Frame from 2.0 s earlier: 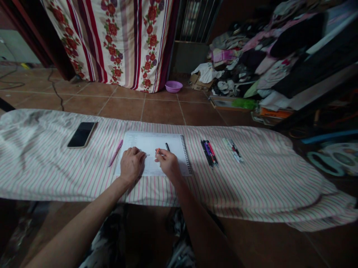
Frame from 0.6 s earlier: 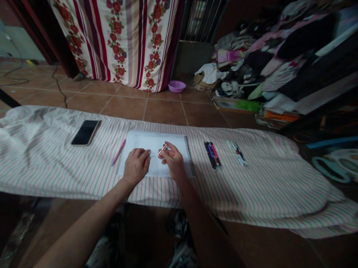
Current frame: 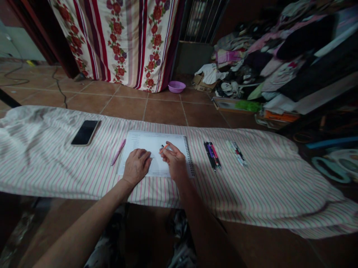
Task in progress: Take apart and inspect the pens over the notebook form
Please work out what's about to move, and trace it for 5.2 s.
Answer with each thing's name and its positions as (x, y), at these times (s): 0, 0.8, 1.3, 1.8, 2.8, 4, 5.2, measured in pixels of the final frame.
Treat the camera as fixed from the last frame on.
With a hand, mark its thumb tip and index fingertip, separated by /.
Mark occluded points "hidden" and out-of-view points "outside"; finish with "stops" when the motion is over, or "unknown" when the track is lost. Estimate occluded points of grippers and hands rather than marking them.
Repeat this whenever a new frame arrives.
grey and white pen barrel section: (168, 150) (166, 150) (167, 149) (165, 148) (166, 146) (167, 144) (161, 147)
small orange pen piece: hidden hidden hidden hidden hidden (164, 141) (155, 145)
left hand: (151, 159)/(151, 155) (150, 159)/(151, 155) (150, 159)/(151, 153) (149, 159)/(150, 152) (152, 160)/(152, 154) (147, 152)/(148, 152) (147, 148)/(150, 147)
right hand: (163, 149)/(166, 143) (163, 149)/(166, 143) (165, 148)/(167, 145) (164, 146)/(166, 144) (162, 145)/(165, 141) (162, 143)/(165, 139) (155, 147)/(157, 146)

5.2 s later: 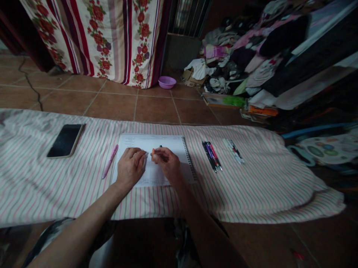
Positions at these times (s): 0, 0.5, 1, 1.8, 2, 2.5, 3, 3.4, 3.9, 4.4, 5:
grey and white pen barrel section: (159, 153) (152, 155) (151, 157) (150, 156) (150, 156) (150, 155) (150, 155) (150, 154) (150, 158) stops
small orange pen piece: (153, 151) (148, 152) (147, 157) hidden hidden hidden hidden hidden hidden hidden hidden
left hand: (144, 156)/(146, 154) (144, 154)/(146, 153) (146, 157)/(147, 156) (144, 155)/(145, 156) (145, 155)/(145, 156) (145, 155)/(144, 156) (144, 154)/(143, 154) (146, 154)/(143, 154) (150, 161)/(150, 158) (148, 160)/(150, 157) (145, 160)/(146, 155)
right hand: (153, 154)/(155, 152) (151, 157)/(150, 155) (150, 158)/(148, 157) (150, 158)/(149, 153) (150, 158)/(149, 154) (151, 158)/(149, 154) (152, 159)/(149, 153) (152, 157)/(150, 154) (147, 160)/(145, 158) (148, 159)/(143, 157) (150, 158)/(146, 156)

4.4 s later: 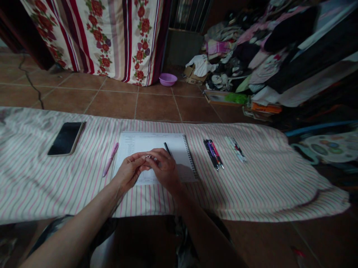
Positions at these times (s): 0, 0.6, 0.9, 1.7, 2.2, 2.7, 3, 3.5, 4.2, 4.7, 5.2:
grey and white pen barrel section: (150, 157) (151, 156) (151, 155) (153, 154) (150, 157) (148, 158) (149, 157) (149, 158) (146, 156) (163, 154) (161, 155)
small orange pen piece: hidden hidden hidden hidden hidden hidden hidden hidden (138, 153) (142, 161) (142, 162)
left hand: (149, 158)/(150, 155) (146, 158)/(147, 153) (145, 158)/(146, 154) (145, 160)/(147, 154) (145, 159)/(145, 155) (144, 159)/(144, 156) (144, 159)/(145, 154) (145, 160)/(146, 154) (142, 155)/(138, 153) (143, 164)/(145, 161) (144, 165)/(145, 162)
right hand: (148, 157)/(144, 155) (151, 156)/(146, 154) (150, 156)/(147, 153) (152, 154)/(150, 152) (149, 158)/(144, 154) (148, 158)/(141, 154) (148, 158)/(145, 153) (149, 157)/(144, 156) (146, 159)/(146, 158) (160, 152)/(156, 150) (158, 154)/(154, 152)

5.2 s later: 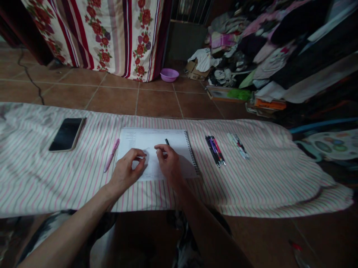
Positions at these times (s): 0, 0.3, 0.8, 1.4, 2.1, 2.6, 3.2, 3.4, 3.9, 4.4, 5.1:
grey and white pen barrel section: (162, 151) (160, 151) (159, 152) (155, 152) (149, 155) (149, 155) (148, 154) (148, 154) (151, 147) (146, 148) (153, 146)
small orange pen piece: (142, 157) (142, 158) (143, 158) (143, 157) (145, 155) (145, 154) (144, 154) (144, 153) (126, 146) (119, 145) (127, 142)
left hand: (144, 161)/(145, 158) (144, 162)/(145, 157) (144, 161)/(143, 153) (144, 161)/(142, 154) (145, 158)/(147, 157) (145, 158)/(147, 157) (145, 158)/(145, 158) (145, 158)/(144, 156) (130, 149)/(128, 147) (122, 147)/(120, 145) (130, 145)/(128, 144)
right hand: (158, 149)/(154, 148) (158, 149)/(153, 149) (157, 150)/(152, 149) (155, 151)/(148, 150) (152, 155)/(144, 155) (152, 156)/(143, 153) (151, 156)/(141, 154) (151, 155)/(141, 150) (151, 148)/(144, 144) (146, 149)/(140, 146) (152, 146)/(146, 142)

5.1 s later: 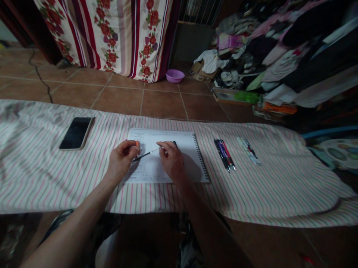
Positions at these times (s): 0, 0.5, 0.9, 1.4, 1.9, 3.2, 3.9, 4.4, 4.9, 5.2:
grey and white pen barrel section: (163, 148) (152, 152) hidden hidden hidden (165, 144) stops
small orange pen piece: (138, 144) (136, 140) (132, 140) (131, 139) (130, 138) (147, 147) stops
thin black ink refill: (144, 155) (144, 155) (141, 159) (143, 160) (148, 146) (178, 140) stops
left hand: (141, 147)/(139, 145) (140, 143)/(137, 142) (137, 142)/(135, 141) (134, 141)/(132, 139) (132, 141)/(128, 133) (142, 149)/(144, 146) stops
right hand: (161, 148)/(156, 144) (150, 156)/(144, 152) (147, 158)/(142, 157) (149, 157)/(146, 158) (155, 149)/(149, 147) (167, 142)/(167, 143) stops

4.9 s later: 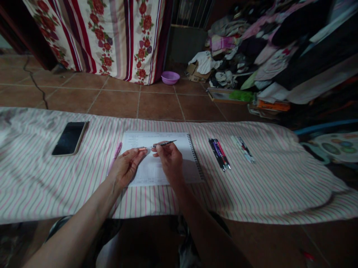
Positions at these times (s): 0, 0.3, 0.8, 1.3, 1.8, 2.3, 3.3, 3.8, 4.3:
small orange pen piece: (143, 149) (142, 149) (145, 150) (145, 153) (144, 153) (145, 155) (145, 151) (142, 153) (149, 157)
thin black ink refill: (168, 143) (168, 143) (172, 142) (172, 144) (171, 144) (171, 146) (177, 143) (176, 144) (172, 146)
left hand: (138, 151)/(139, 148) (137, 151)/(137, 148) (144, 153)/(143, 149) (148, 157)/(147, 152) (149, 157)/(148, 155) (147, 158)/(147, 156) (146, 152)/(148, 152) (145, 153)/(142, 150) (150, 157)/(147, 155)

